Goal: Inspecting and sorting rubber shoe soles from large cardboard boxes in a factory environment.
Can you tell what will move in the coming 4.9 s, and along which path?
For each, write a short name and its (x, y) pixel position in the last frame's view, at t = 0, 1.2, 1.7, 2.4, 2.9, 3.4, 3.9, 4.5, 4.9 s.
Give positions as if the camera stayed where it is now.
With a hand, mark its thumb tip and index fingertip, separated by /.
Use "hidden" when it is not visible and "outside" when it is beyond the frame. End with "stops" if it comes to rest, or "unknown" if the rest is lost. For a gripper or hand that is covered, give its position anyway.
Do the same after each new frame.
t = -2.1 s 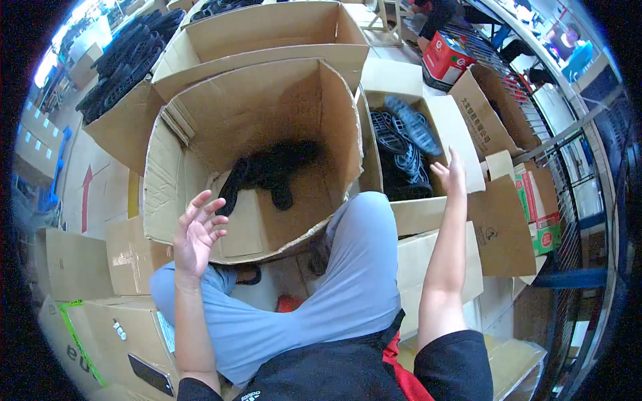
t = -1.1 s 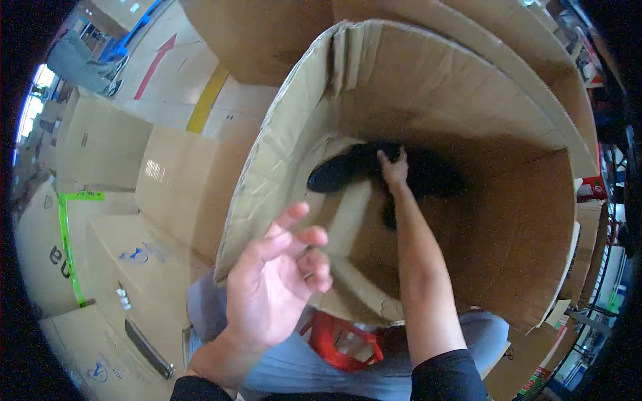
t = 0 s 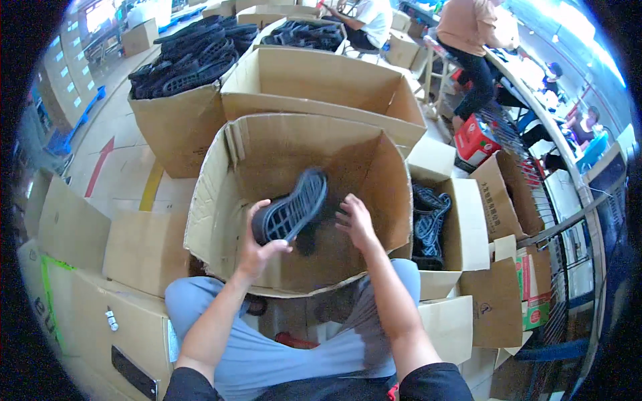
black rubber shoe sole: (292, 209) (319, 230) (293, 207) (457, 239) hidden hidden hidden hidden hidden
black rubber shoe sole: (319, 206) (319, 206) (319, 206) (319, 206) (319, 206) (317, 209) (296, 226) (313, 218) (346, 242)
left hand: (284, 242)/(273, 208) (299, 255)/(298, 211) (228, 203)/(263, 205) (238, 206)/(267, 199) (226, 205)/(251, 200) (245, 219)/(262, 220) (278, 233)/(285, 232) (308, 246)/(305, 244) (332, 294)/(329, 253)
right hand: (349, 199)/(348, 197) (338, 205)/(329, 207) (345, 201)/(339, 209) (498, 243)/(508, 251) (340, 153)/(341, 152) (321, 216)/(326, 196) (306, 233)/(316, 216) (330, 216)/(328, 199) (371, 179)/(353, 179)

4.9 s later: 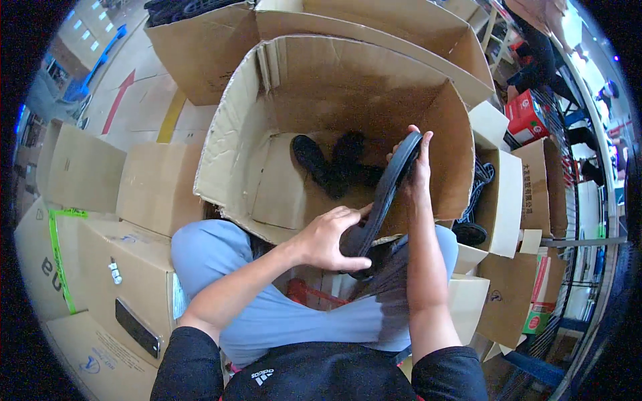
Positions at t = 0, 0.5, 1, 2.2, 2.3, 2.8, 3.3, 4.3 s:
black rubber shoe sole: (386, 198) (389, 208) (331, 155) (305, 146) (313, 141) (537, 162) (470, 214) hidden
black rubber shoe sole: (315, 163) (315, 163) (315, 163) (315, 163) (315, 163) (315, 163) (315, 163) (308, 179)
left hand: (365, 264)/(369, 213) (357, 277)/(379, 207) (276, 157)/(302, 149) (228, 146)/(271, 152) (228, 142)/(283, 148) (268, 142)/(305, 136) (317, 178)/(321, 174) (339, 245)/(339, 229)
right hand: (430, 134)/(407, 128) (420, 137)/(397, 137) (382, 150)/(372, 159) (376, 142)/(364, 143) (387, 141)/(376, 136) (558, 250)/(565, 236) (454, 264)/(464, 261) (339, 191)/(348, 193)

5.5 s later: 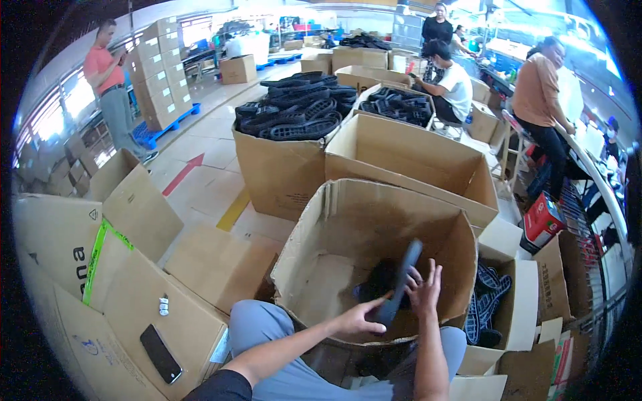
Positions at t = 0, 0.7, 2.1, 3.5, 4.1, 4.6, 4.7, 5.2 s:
black rubber shoe sole: (399, 285) (391, 311) (357, 270) (498, 307) stops
black rubber shoe sole: (390, 297) (390, 297) (390, 297) (390, 297) (389, 300) (382, 292) (388, 294) (404, 300)
left hand: (383, 330)/(387, 292) (358, 346)/(375, 319) (305, 254)/(337, 270) (337, 263)/(349, 270) (337, 269)/(347, 272) (361, 286)/(360, 270) (370, 301)/(376, 277) (381, 337)/(390, 304)
right hand: (439, 267)/(423, 260) (435, 274)/(420, 267) (406, 278)/(398, 278) (410, 270)/(404, 266) (357, 301)/(357, 299) (417, 275)/(416, 266) (439, 263)/(434, 259) (436, 259)/(430, 257)

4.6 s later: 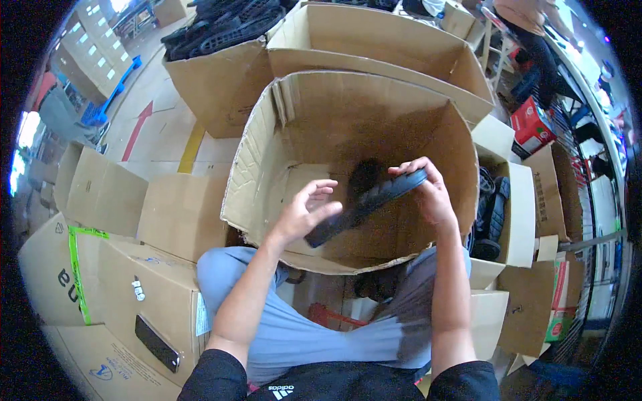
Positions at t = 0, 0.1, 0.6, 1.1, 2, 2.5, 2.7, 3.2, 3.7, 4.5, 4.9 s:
black rubber shoe sole: (367, 206) (375, 208) (395, 210) (389, 210) (331, 165) (554, 141) (528, 184) hidden hidden hidden hidden
black rubber shoe sole: (363, 182) (363, 182) (363, 182) (363, 182) (363, 182) (363, 182) (363, 182) (363, 182) (361, 192) (338, 189) (391, 198)
left hand: (337, 207)/(334, 185) (352, 226)/(355, 191) (375, 268)/(379, 222) (367, 265)/(376, 203) (250, 166)/(292, 174) (294, 174)/(316, 166) (326, 180)/(341, 171) (298, 178)/(308, 174) (302, 194)/(310, 191) (344, 210)/(354, 209) (376, 267)/(378, 203)
right hand: (407, 183)/(405, 172) (433, 166)/(427, 161) (426, 159)/(418, 157) (416, 165)/(411, 160) (403, 162)/(392, 153) (573, 211)/(565, 206) (541, 218)/(561, 226) (371, 136)/(378, 125) (338, 222)/(355, 203) (370, 189)/(367, 172) (429, 135)/(413, 123)

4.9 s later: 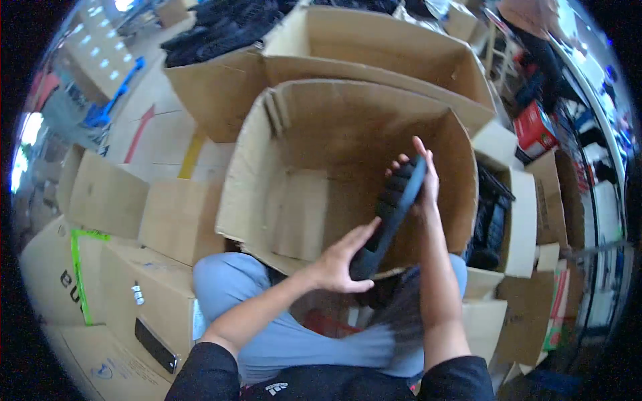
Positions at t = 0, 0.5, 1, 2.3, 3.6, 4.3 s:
black rubber shoe sole: (389, 216) (375, 227) (324, 188) (410, 146) (468, 234) (468, 234)
small open cardboard box with flaps: (499, 216) (499, 216) (499, 216) (499, 216) (481, 233) (482, 233)
left hand: (370, 284)/(375, 221) (352, 277)/(361, 208) (259, 178)/(289, 183) (265, 177)/(308, 169) (231, 252)/(221, 235) (252, 260)/(243, 239)
right hand: (431, 153)/(416, 140) (410, 176)/(393, 177) (384, 181)/(373, 183) (503, 181)/(502, 160) (465, 290)/(465, 303) (455, 292)/(444, 292)

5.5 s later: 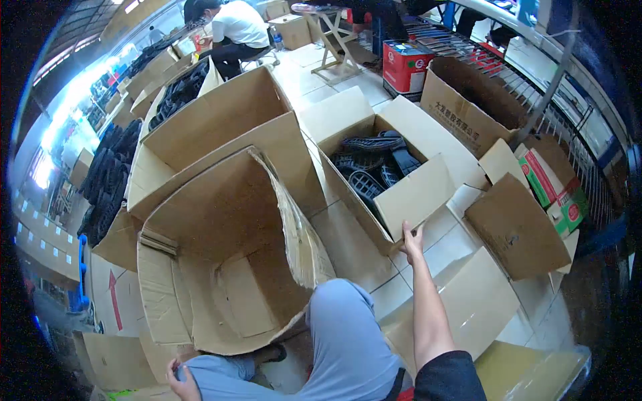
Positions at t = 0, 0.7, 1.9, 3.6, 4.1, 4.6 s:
small open cardboard box with flaps: (379, 175) (340, 118) (292, 87) (292, 87) (292, 87) hidden
large worn cardboard box: (231, 256) (231, 256) (229, 269) (248, 250) (242, 253) (229, 258)
left hand: (184, 366)/(176, 361) (190, 361)/(185, 357) (202, 363)/(194, 360) (222, 352)/(211, 343) (222, 349)/(213, 341) (206, 344)/(198, 339)
right hand: (405, 223)/(418, 221) (339, 148)/(357, 145) (267, 194)/(291, 170) (407, 256)/(436, 257) (469, 294)/(481, 297) (395, 260)/(413, 249)

